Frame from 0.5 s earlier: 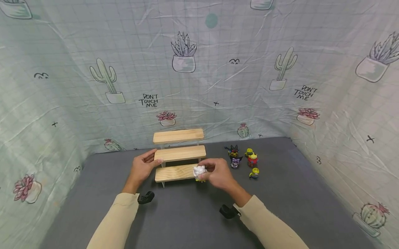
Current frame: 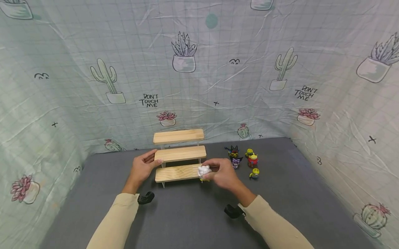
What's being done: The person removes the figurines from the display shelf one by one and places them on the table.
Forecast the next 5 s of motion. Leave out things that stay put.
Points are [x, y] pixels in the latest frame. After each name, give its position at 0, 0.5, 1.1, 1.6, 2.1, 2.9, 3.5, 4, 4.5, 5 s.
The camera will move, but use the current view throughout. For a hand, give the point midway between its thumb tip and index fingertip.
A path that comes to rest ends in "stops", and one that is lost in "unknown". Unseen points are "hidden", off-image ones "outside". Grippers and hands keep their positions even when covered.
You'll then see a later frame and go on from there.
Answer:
white and yellow figurine: [204, 172] [209, 172] [216, 172] [220, 171] [224, 172] [229, 173] [232, 171] [234, 171] stops
right hand: [201, 172] [206, 172] [213, 172] [218, 172] [222, 174] [227, 173] [230, 173] [232, 172] stops

